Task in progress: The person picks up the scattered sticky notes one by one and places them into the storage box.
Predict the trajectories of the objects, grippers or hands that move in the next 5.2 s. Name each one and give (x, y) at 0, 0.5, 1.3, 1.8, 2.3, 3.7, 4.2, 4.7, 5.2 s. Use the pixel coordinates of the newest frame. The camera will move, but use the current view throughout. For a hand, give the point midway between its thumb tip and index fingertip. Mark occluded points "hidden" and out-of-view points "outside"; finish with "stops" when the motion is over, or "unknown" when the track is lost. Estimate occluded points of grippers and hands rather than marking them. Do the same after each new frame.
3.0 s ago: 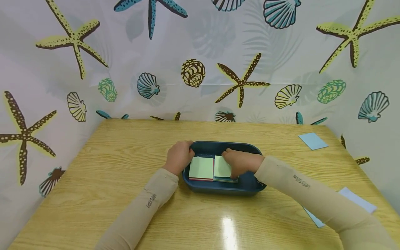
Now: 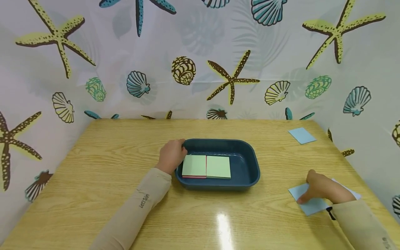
blue sticky note pad: hidden hidden (297, 184) (258, 159) (226, 160) (217, 167) stops

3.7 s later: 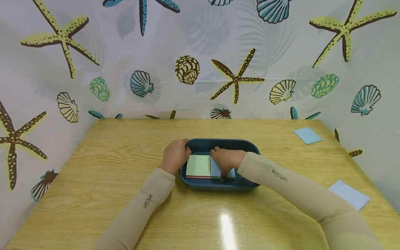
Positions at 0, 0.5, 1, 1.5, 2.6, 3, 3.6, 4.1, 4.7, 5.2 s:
blue sticky note pad: (308, 135) (308, 135) (308, 135) (304, 133) (301, 132) (282, 123) (228, 143) (221, 163) (219, 165) (219, 166)
right hand: (216, 166) (224, 143) unknown

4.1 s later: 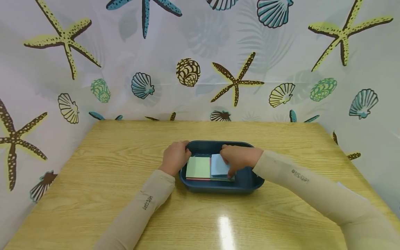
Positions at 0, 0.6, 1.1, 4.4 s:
lavender sticky note pad: (350, 190) (350, 190) (350, 190) (322, 175)
right hand: (228, 170) (226, 173) (225, 174) (315, 173)

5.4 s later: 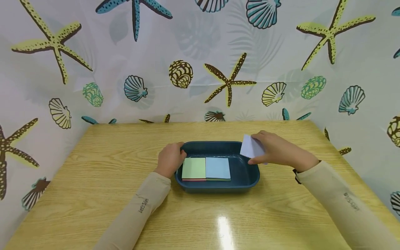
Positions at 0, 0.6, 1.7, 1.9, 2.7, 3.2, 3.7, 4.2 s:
lavender sticky note pad: (252, 149) (216, 153) (189, 168) (189, 168) (199, 166) stops
dark blue storage box: (217, 167) (217, 166) (216, 167) (217, 167) (217, 167) (217, 168) (219, 162) (220, 156)
left hand: (186, 146) (186, 146) (186, 146) (186, 146) (184, 143) (179, 158) (183, 153) (186, 147)
right hand: (249, 148) (216, 154) (193, 169) (193, 169) (220, 145) (253, 161) (255, 155) (254, 148)

